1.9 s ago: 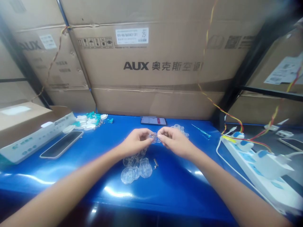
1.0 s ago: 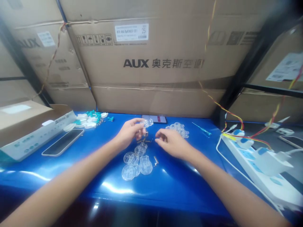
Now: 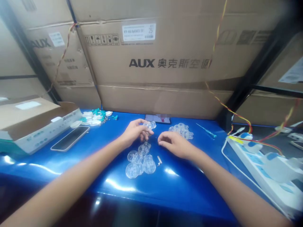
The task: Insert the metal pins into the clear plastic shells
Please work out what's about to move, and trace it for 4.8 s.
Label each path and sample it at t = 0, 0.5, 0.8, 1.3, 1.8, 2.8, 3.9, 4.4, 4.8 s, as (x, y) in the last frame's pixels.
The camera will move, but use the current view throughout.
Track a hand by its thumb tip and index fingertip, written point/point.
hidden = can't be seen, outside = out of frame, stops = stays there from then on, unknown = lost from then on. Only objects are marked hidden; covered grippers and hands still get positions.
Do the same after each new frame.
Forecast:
clear plastic shell: (150, 125) (141, 120) (142, 121) (144, 121) (154, 127) stops
small metal pin: (159, 161) (157, 163) (158, 164) (163, 136) (162, 129) (159, 129) hidden hidden hidden
left hand: (150, 128)/(149, 124) (141, 123)/(140, 119) (143, 123)/(141, 119) (144, 124)/(143, 121) (157, 130)/(156, 126) (156, 134)/(160, 128) (158, 133)/(159, 127) stops
right hand: (161, 142)/(159, 144) (161, 160)/(158, 160) (162, 165)/(161, 167) (163, 141)/(165, 142) (165, 127)/(168, 129) (158, 130)/(160, 132) (160, 130)/(160, 131) (160, 130)/(160, 132) (160, 131)/(159, 134)

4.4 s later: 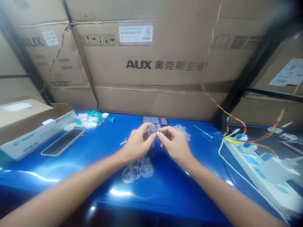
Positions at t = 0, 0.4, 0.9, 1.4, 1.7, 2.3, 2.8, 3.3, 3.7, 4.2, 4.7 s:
clear plastic shell: (152, 129) (153, 130) (154, 130) (171, 127) (176, 137) (186, 144) stops
clear plastic shell: (141, 152) (141, 152) (141, 152) (141, 152) (141, 152) (141, 152) (141, 152) (143, 156) (145, 153) (148, 129) (145, 125)
left hand: (157, 135)/(157, 128) (157, 135)/(158, 129) (155, 132)/(154, 129) (152, 130)/(151, 128) (143, 127)/(144, 126) (140, 130)/(140, 128) (131, 132)/(126, 132) (137, 131)/(132, 133) (149, 129)/(147, 135) (149, 127)/(146, 134) (147, 125)/(145, 128)
right hand: (158, 133)/(157, 134) (158, 134)/(157, 136) (161, 131)/(163, 132) (173, 125)/(175, 129) (180, 135)/(180, 137) (194, 146)/(189, 143) (153, 147)/(150, 144) (148, 161)/(145, 154) (151, 157)/(151, 156) (156, 137)/(156, 133) (154, 144)/(153, 148)

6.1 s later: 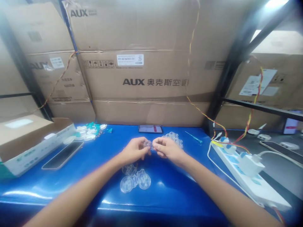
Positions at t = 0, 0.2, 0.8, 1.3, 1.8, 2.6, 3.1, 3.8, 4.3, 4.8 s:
clear plastic shell: (148, 145) (149, 145) (148, 144) (138, 132) (131, 131) (144, 136) (146, 137) (148, 138) (149, 140) (136, 129)
small metal pin: hidden hidden hidden hidden (139, 148) (149, 138) (149, 139) hidden hidden hidden
left hand: (151, 148)/(151, 148) (151, 149)/(151, 149) (152, 147)/(153, 145) (140, 132)/(139, 133) (134, 130)/(132, 131) (146, 136)/(146, 134) (148, 137)/(150, 137) (147, 138)/(148, 137) (147, 138)/(148, 139) (136, 131)/(135, 130)
right hand: (152, 145)/(155, 147) (152, 145)/(154, 147) (154, 144)/(154, 146) (150, 154)/(147, 153) (142, 151)/(139, 150) (150, 137)/(152, 142) (149, 139)/(151, 144) (151, 139)/(154, 142) (153, 136)/(155, 144) (147, 147)/(144, 146)

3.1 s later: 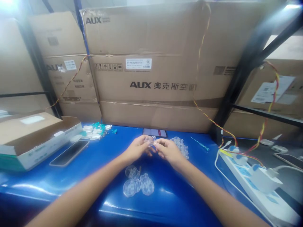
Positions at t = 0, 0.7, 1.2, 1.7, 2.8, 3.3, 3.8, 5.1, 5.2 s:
clear plastic shell: (151, 141) (153, 141) (153, 144) (141, 132) (134, 131) (135, 132) (135, 132) (149, 142) (148, 141)
small metal pin: hidden hidden hidden hidden (146, 148) (147, 149) (149, 147) (150, 144) (150, 143)
left hand: (154, 141)/(155, 141) (152, 141)/(153, 141) (152, 142)/(152, 143) (141, 134)/(139, 133) (134, 130)/(133, 131) (135, 131)/(133, 132) (136, 131)/(134, 132) (152, 143)/(153, 139) (152, 143)/(153, 139)
right hand: (154, 143)/(156, 148) (156, 143)/(158, 146) (158, 140)/(160, 148) (150, 151)/(148, 150) (150, 149)/(149, 147) (151, 151)/(151, 152) (153, 147)/(152, 146) (148, 141)/(155, 142) (148, 140)/(155, 142)

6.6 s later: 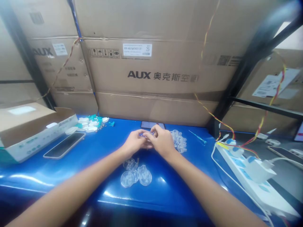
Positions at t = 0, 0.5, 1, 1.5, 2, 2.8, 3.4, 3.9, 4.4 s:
left hand: (153, 138)/(151, 134) (150, 139)/(150, 137) (149, 132)/(146, 132) (149, 132)/(145, 133) (148, 132)/(145, 132) (150, 134)/(146, 134) (149, 134)/(145, 134) (150, 133)/(145, 134) (150, 134)/(148, 134)

